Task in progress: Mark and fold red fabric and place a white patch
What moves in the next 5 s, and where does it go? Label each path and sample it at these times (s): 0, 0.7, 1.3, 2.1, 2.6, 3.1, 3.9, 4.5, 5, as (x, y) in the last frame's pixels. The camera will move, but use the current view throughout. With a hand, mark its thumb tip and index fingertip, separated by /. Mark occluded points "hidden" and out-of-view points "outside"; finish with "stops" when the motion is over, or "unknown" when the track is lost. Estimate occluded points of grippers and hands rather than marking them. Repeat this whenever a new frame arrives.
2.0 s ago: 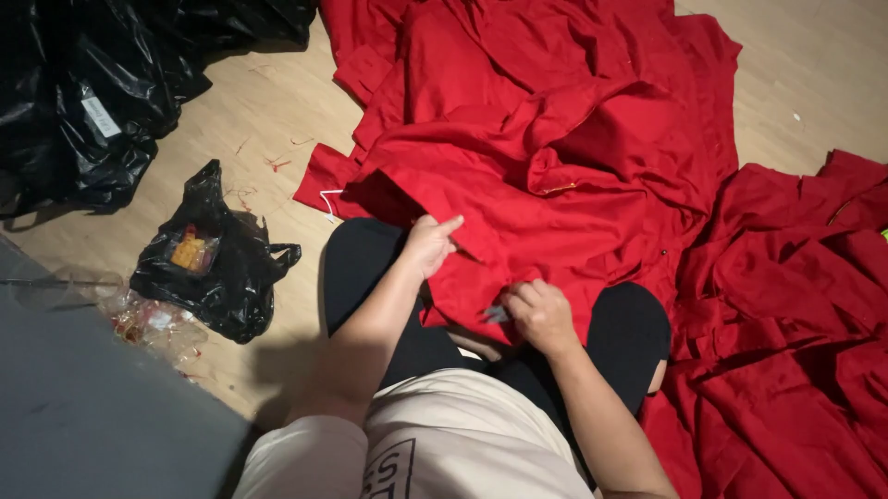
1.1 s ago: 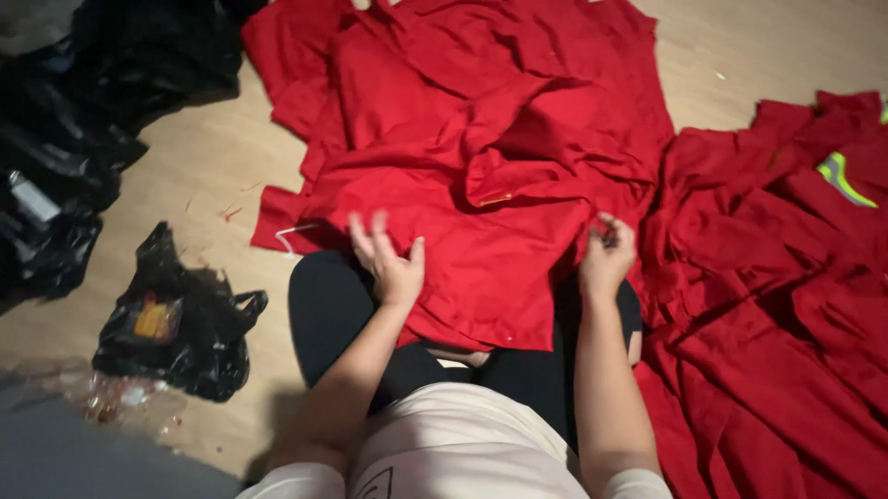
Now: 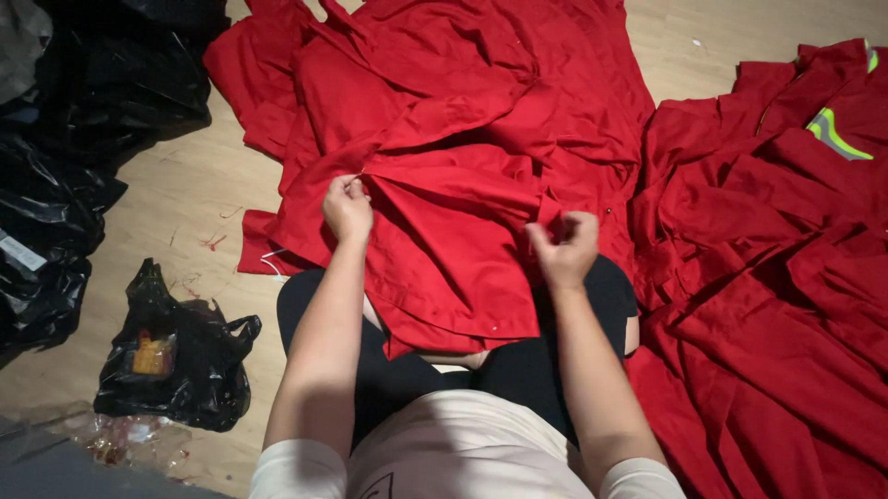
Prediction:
red work jacket with reflective stripe: (451, 229) (451, 228) (462, 229) (447, 238) (456, 237) (459, 234) (475, 235) (471, 239) (461, 234)
black thread snips: (597, 229) (587, 241) (583, 174) (568, 219) (559, 245) (576, 233) (653, 224) (647, 222) (597, 211)
left hand: (355, 182)/(357, 178) (339, 165)/(341, 159) (467, 275)/(467, 232) (430, 253)/(405, 221) (439, 261)/(422, 228) (431, 283)/(424, 274) (381, 240)/(377, 233) (383, 234)/(384, 241) (441, 240)/(445, 237)
right hand: (528, 226)/(563, 215) (577, 219)/(571, 219) (590, 149)/(605, 123) (503, 257)/(510, 251) (536, 244)/(537, 242) (555, 226)/(555, 230) (677, 198)/(675, 202) (675, 199)/(668, 208) (455, 243)/(451, 218)

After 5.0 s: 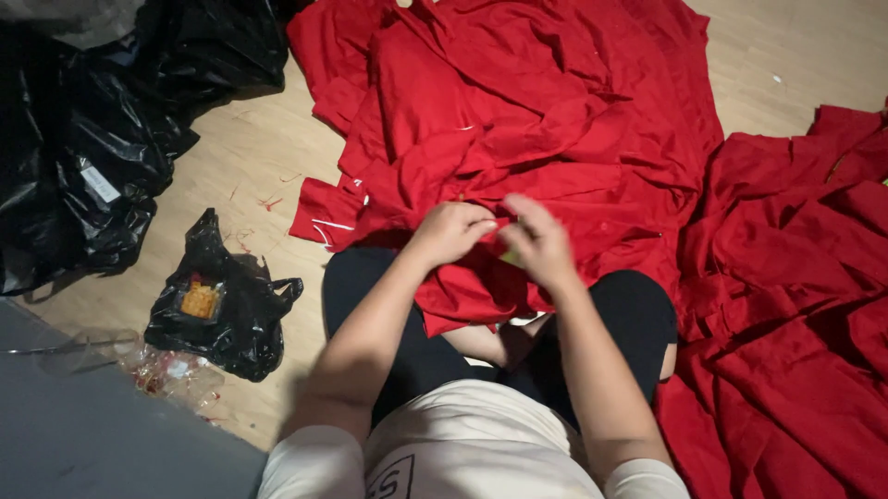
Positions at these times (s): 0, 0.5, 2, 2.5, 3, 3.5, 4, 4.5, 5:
black thread snips: (650, 223) (596, 202) hidden hidden hidden hidden hidden hidden hidden
left hand: (493, 224)/(497, 222) (425, 205)/(432, 205) (480, 207)/(488, 175) (469, 210)/(459, 163) (460, 204)/(446, 156) (498, 221)/(483, 213) (462, 209)/(459, 220) (461, 171)/(459, 170) (466, 183)/(466, 184)
right hand: (504, 230)/(505, 205) (571, 207)/(574, 200) (498, 234)/(510, 227) (479, 266)/(463, 247) (483, 257)/(487, 249) (487, 242)/(493, 244) (485, 244)/(491, 228) (524, 237)/(521, 230) (524, 229)/(523, 229)

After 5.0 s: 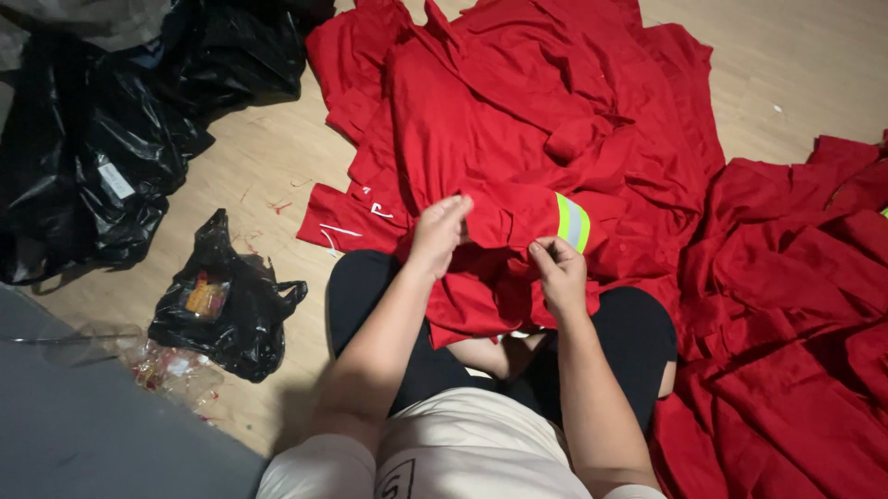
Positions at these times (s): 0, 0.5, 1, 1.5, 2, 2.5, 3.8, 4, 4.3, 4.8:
red work jacket with reflective stripe: (524, 233) (522, 234) (523, 240) (525, 245) (515, 223) (518, 227) (507, 210) stops
black thread snips: hidden hidden (546, 249) (572, 248) hidden hidden hidden hidden hidden hidden
left hand: (478, 197)/(477, 198) (478, 223)/(472, 197) (504, 260)/(512, 214) (487, 223)/(496, 204) (387, 166)/(355, 152) (511, 319)/(506, 280) (442, 214)/(437, 210) (481, 207)/(477, 207) (484, 195)/(485, 197) (339, 186)/(337, 186)
right hand: (532, 244)/(531, 244) (517, 263)/(543, 229) (525, 251)/(529, 259) (545, 245)/(548, 238) (561, 255)/(565, 244) (534, 295)/(549, 270) (519, 248)/(522, 242) stops

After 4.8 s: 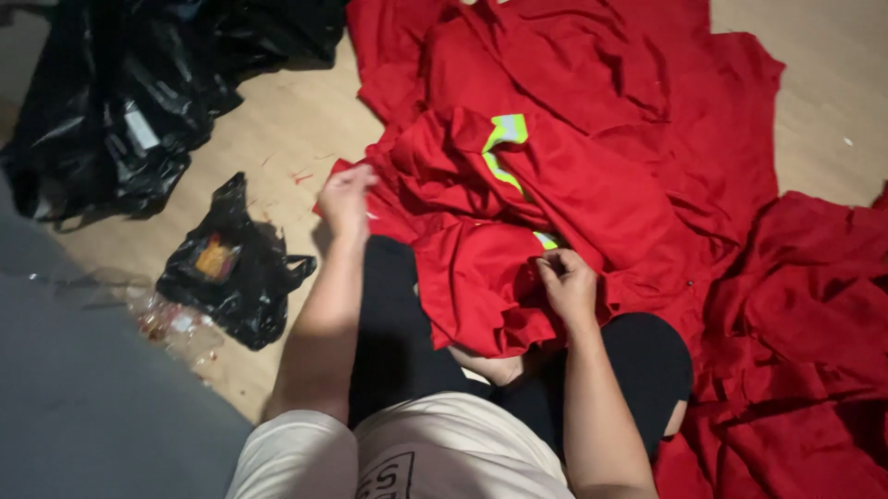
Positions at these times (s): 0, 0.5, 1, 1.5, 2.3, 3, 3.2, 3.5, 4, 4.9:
red work jacket with reflective stripe: (534, 222) (526, 218) (520, 218) (524, 218) (530, 217) (513, 229) (513, 227) (525, 230) (539, 231) (536, 217)
left hand: (366, 169)/(365, 169) (336, 184)/(333, 192) (394, 216)/(385, 203) (382, 195)/(383, 197) (427, 223)/(426, 223) (212, 229)/(165, 235) (255, 208)/(260, 213) (427, 232)/(423, 222) (437, 210)/(440, 209) (474, 140)/(466, 145)
right hand: (539, 263)/(542, 256) (532, 267)/(536, 258) (521, 269)/(524, 260) (520, 268)/(522, 261) (521, 273)/(524, 265) (519, 291)/(522, 275) (511, 350)/(507, 310) (529, 341)/(531, 334) (636, 269)/(640, 263) (625, 205)/(630, 204)

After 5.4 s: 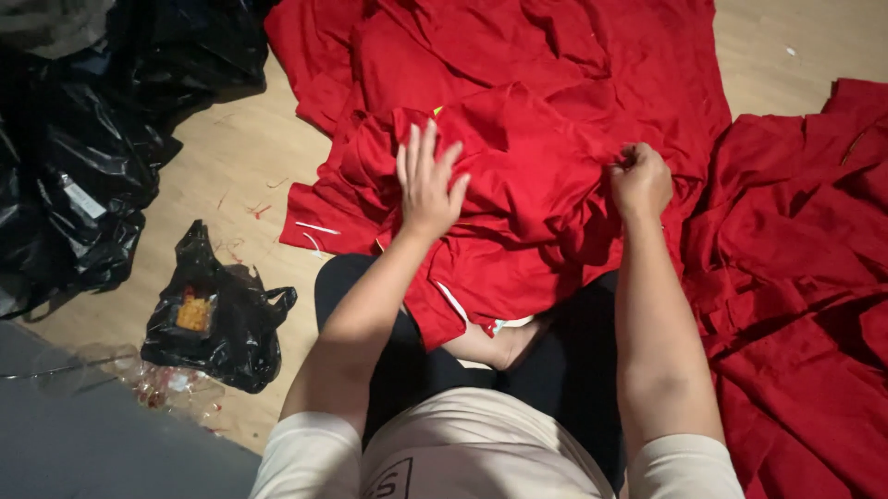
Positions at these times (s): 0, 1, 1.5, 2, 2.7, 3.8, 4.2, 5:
red work jacket with reflective stripe: (513, 201) (489, 213) (510, 207) (506, 213) (504, 217) (506, 216) (506, 216) (497, 218)
left hand: (467, 173)/(458, 144) (426, 258)/(410, 216) (426, 218)/(420, 210) (415, 170)/(415, 165) (461, 274)/(454, 260) (494, 303)/(456, 242) (420, 228)/(435, 236) (427, 229)/(462, 220)
right hand: (613, 166)/(624, 155) (551, 191)/(548, 177) (645, 196)/(650, 182) (609, 222)/(624, 205) (514, 254)/(508, 245) (582, 219)/(576, 221) (593, 214)/(594, 217) (471, 260)/(474, 245)

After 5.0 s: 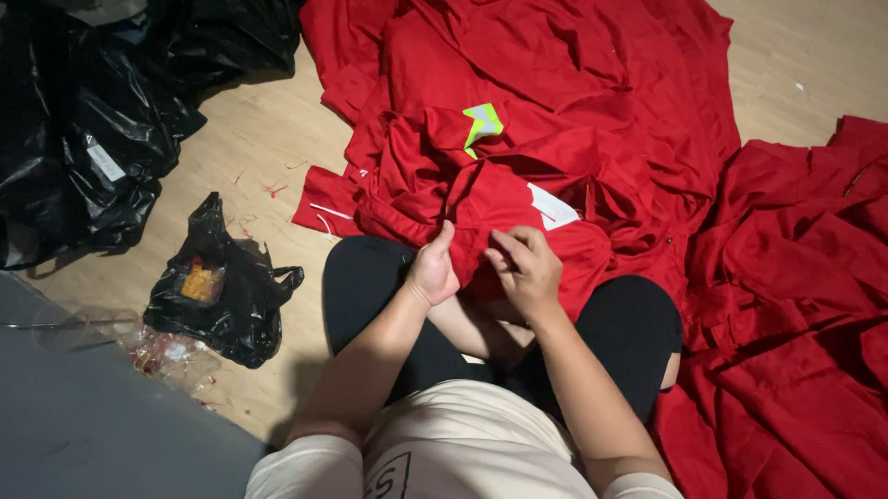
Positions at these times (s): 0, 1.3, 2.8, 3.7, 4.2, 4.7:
red work jacket with reflective stripe: (516, 215) (499, 217) (482, 212) (490, 210) stops
black thread snips: hidden hidden (420, 243) (504, 236) (503, 237) (555, 228)
left hand: (449, 218)/(483, 213) (419, 230)/(419, 227) (411, 232)/(409, 236) (434, 181)/(412, 163) (453, 254)/(452, 190) (413, 217)/(394, 175)
right hand: (489, 251)/(493, 237) (454, 237)/(446, 224) (425, 255)/(426, 239) (489, 238)/(497, 228) (481, 240)/(496, 233) (532, 222)/(540, 221)

